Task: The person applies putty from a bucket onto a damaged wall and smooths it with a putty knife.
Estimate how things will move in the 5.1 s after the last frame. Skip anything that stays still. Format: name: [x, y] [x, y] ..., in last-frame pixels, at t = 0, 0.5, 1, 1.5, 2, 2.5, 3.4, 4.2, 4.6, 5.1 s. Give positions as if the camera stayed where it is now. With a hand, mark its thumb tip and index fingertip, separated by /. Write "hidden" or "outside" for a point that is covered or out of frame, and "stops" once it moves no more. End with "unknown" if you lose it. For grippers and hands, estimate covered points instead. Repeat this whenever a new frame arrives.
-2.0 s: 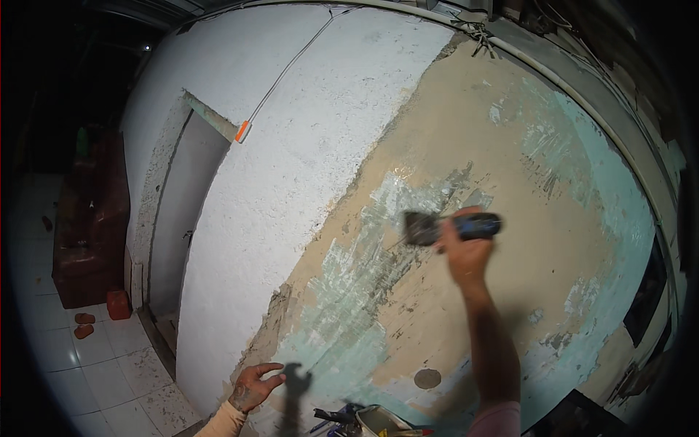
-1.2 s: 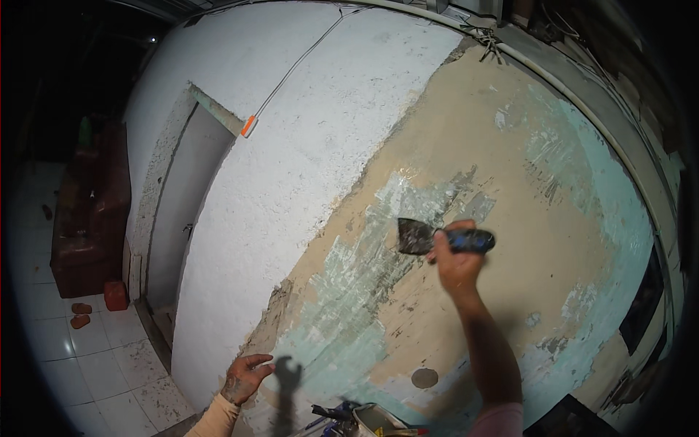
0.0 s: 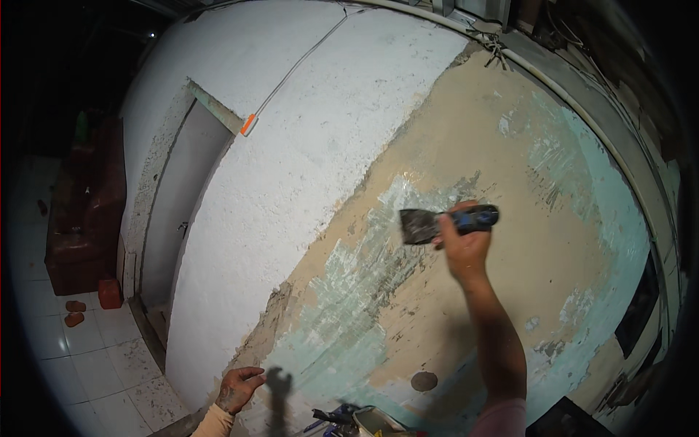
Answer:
putty knife with black and blue handle: [447, 223] [448, 223] [448, 212] [449, 213] [440, 206] [387, 234] [386, 236] [369, 260] [374, 258] [335, 296]
right hand: [441, 223]/[450, 220] [437, 223]/[444, 219] [436, 212]/[445, 210] [439, 215]/[446, 209] [437, 204]/[443, 201] [401, 216]/[407, 211] [388, 231]/[392, 228] [375, 253]/[380, 250] [358, 264]/[367, 262] [332, 293]/[338, 291]

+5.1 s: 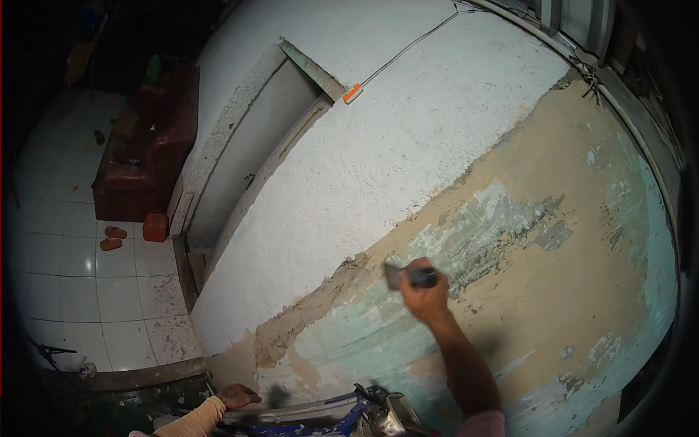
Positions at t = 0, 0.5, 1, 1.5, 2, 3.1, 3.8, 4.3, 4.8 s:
putty knife with black and blue handle: [408, 276] [389, 286] [412, 276] [445, 243] [442, 231] [528, 200] [393, 283] [621, 368] [582, 405]
left hand: [261, 400]/[257, 399] [261, 402]/[257, 401] [256, 396]/[251, 395] [262, 404]/[257, 401] [257, 400]/[253, 398] [253, 388]/[252, 386] [238, 383]/[240, 385] [249, 399]/[254, 401] [275, 398]/[278, 405]
right hand: [406, 273]/[412, 272] [394, 279]/[400, 277] [410, 267]/[416, 267] [429, 244]/[435, 244] [421, 235]/[427, 235] [514, 199]/[511, 206] [400, 288]/[408, 288] [624, 367]/[621, 369] [583, 405]/[586, 404]

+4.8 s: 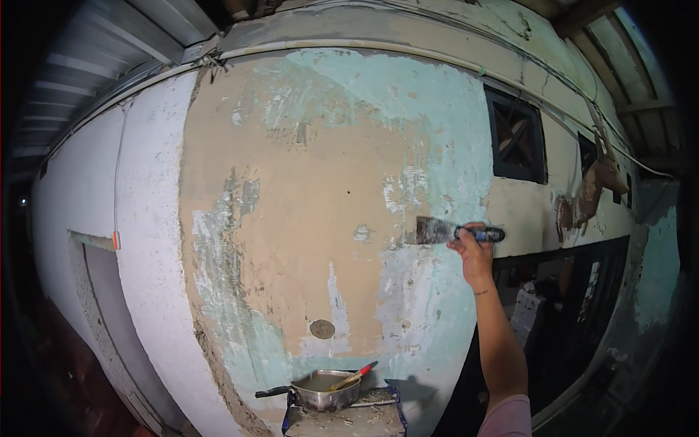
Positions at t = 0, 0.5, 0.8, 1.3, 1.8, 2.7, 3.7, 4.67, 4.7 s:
putty knife with black and blue handle: [459, 232] [424, 150] [426, 153] [427, 158] [431, 155] [429, 144] [441, 155] [451, 159] [449, 163]
right hand: [459, 231]/[463, 226] [421, 144]/[423, 144] [426, 146]/[426, 146] [433, 149]/[432, 150] [429, 151]/[428, 152] [430, 137]/[428, 136] [436, 150]/[437, 149] [443, 156]/[445, 156] [442, 158]/[443, 158]

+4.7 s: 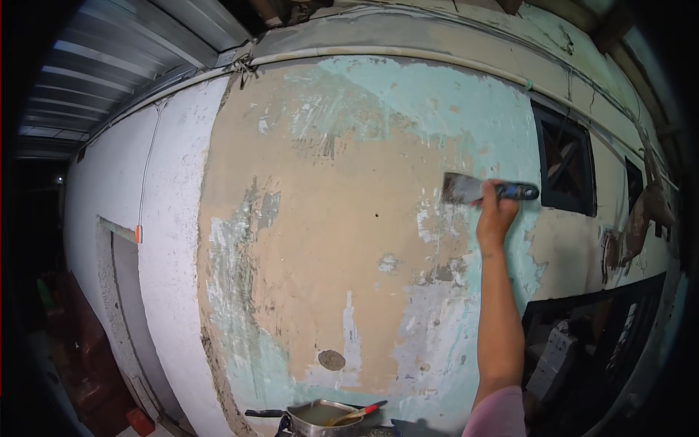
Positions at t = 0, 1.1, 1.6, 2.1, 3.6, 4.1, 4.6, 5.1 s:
putty knife with black and blue handle: [488, 190] [484, 212] [489, 211] [479, 214] [490, 246] [472, 268] [491, 268] [481, 265]
right hand: [480, 183]/[482, 184] [476, 205]/[479, 204] [477, 205]/[479, 205] [469, 213]/[471, 211] [492, 245]/[496, 242] [478, 262]/[482, 261] [483, 261]/[488, 258] [469, 261]/[471, 261]

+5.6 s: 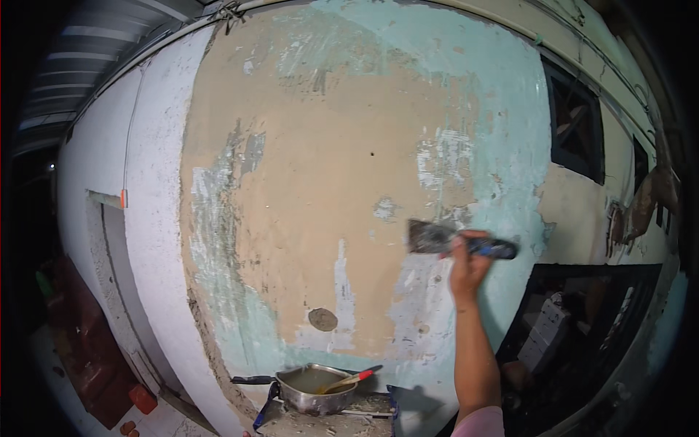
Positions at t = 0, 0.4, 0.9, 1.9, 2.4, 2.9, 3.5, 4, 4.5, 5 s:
putty knife with black and blue handle: [460, 243] [442, 255] [491, 176] [460, 184] [479, 201] [417, 213] [410, 240] [330, 363] [331, 370] [374, 365]
left hand: outside/[253, 436] outside/[247, 432] outside/[251, 429] outside outside/[251, 433] outside/[252, 432] [225, 416]/[218, 407] [285, 391]/[277, 375] [278, 400]/[275, 380] [316, 376]/[316, 369]
right hand: [472, 233]/[475, 229] [456, 247]/[461, 242] [474, 173]/[478, 172] [459, 173]/[462, 172] [475, 194]/[477, 192] [431, 206]/[439, 202] [408, 243]/[420, 230] [334, 365]/[333, 355] [339, 369]/[336, 360] [385, 366]/[384, 357]

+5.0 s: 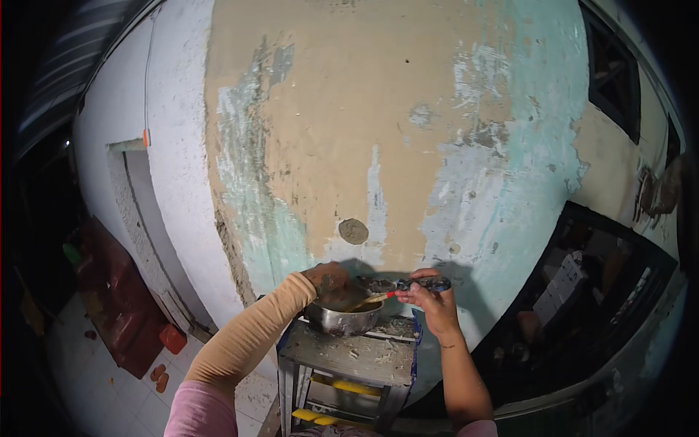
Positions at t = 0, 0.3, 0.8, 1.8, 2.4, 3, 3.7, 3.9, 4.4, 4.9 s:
putty knife with black and blue handle: [402, 285] [419, 286] [434, 276] [503, 177] [484, 151] [476, 141] [467, 129] [468, 143] [462, 145] [466, 129]
left hand: [342, 296]/[342, 288] [374, 276]/[373, 258] [398, 260]/[406, 253] [336, 278]/[336, 263] [255, 335]/[268, 343] [282, 363]/[274, 345] [288, 366]/[277, 347] [289, 361]/[282, 345] [275, 346]/[290, 356] [287, 357]/[285, 355]
right hand: [413, 287]/[413, 277] [432, 299]/[433, 284] [454, 306]/[444, 282] [510, 213]/[509, 186] [497, 184]/[487, 156] [493, 165]/[472, 125] [474, 157]/[451, 116] [477, 173]/[455, 130] [462, 166]/[451, 123] [466, 149]/[450, 109]

